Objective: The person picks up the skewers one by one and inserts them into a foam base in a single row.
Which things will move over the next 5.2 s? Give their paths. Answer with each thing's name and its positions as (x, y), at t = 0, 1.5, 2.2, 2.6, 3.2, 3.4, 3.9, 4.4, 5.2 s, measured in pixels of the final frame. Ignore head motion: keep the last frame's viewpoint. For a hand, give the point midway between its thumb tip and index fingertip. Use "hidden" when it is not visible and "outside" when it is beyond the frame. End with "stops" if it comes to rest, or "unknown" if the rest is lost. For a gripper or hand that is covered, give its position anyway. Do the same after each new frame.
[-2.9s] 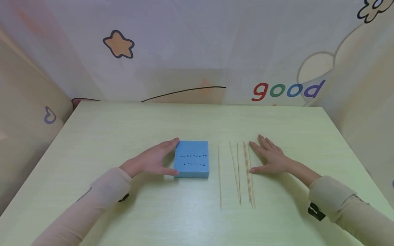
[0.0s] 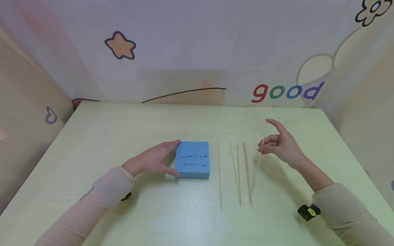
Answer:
wooden skewer: (259, 167) (235, 129) (200, 127) (186, 131) (184, 133) (184, 133) (182, 136) stops
right hand: (260, 132) (234, 125) (200, 123) (187, 126) (185, 129) (184, 130) (182, 134) (182, 137) (190, 136)

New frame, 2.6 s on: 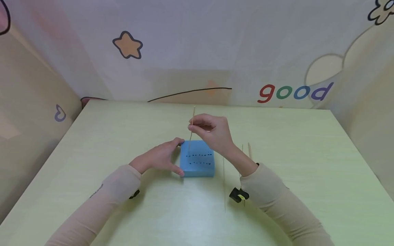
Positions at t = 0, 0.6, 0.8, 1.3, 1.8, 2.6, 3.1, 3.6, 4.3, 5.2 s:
wooden skewer: (191, 131) (189, 132) (189, 133) (187, 135) stops
right hand: (192, 126) (190, 129) (189, 130) (187, 134) (187, 136) (195, 136) (216, 140) (234, 144) (250, 150) (248, 153)

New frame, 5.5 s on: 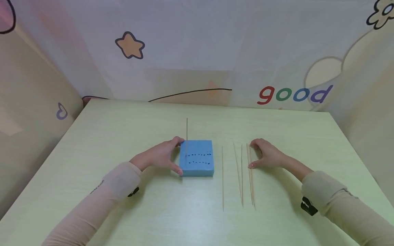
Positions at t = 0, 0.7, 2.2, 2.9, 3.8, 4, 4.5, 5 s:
wooden skewer: (252, 176) (255, 173) (250, 136) (224, 132) (196, 134) (195, 134) (191, 138) (190, 138)
right hand: (248, 153) (255, 146) (247, 131) (223, 125) (197, 127) (195, 128) (192, 131) (194, 133)

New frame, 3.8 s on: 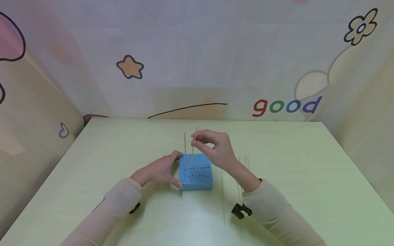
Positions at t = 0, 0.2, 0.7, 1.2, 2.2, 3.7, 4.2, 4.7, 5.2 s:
right hand: (194, 140) (193, 141) (190, 145) (192, 146) (224, 153) (247, 162) (246, 163) (249, 161) (253, 151)

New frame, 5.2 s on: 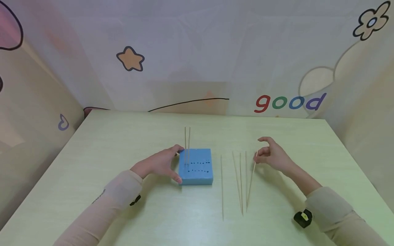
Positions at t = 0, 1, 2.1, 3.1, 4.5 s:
wooden skewer: (252, 180) (238, 149) (199, 139) (192, 145) (192, 146)
right hand: (254, 147) (243, 126) (201, 131) (193, 139) (237, 146)

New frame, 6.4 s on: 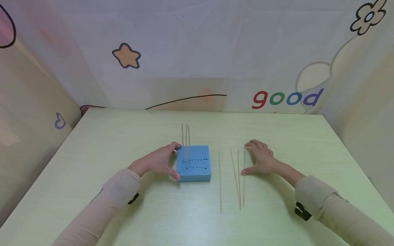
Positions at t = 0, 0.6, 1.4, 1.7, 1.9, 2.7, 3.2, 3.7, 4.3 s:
wooden skewer: (244, 177) (246, 173) (243, 145) (237, 141) (230, 141) (206, 135) (196, 135) (195, 137) (193, 139)
right hand: (242, 155) (246, 146) (239, 136) (233, 134) (228, 130) (206, 128) (197, 130) unknown

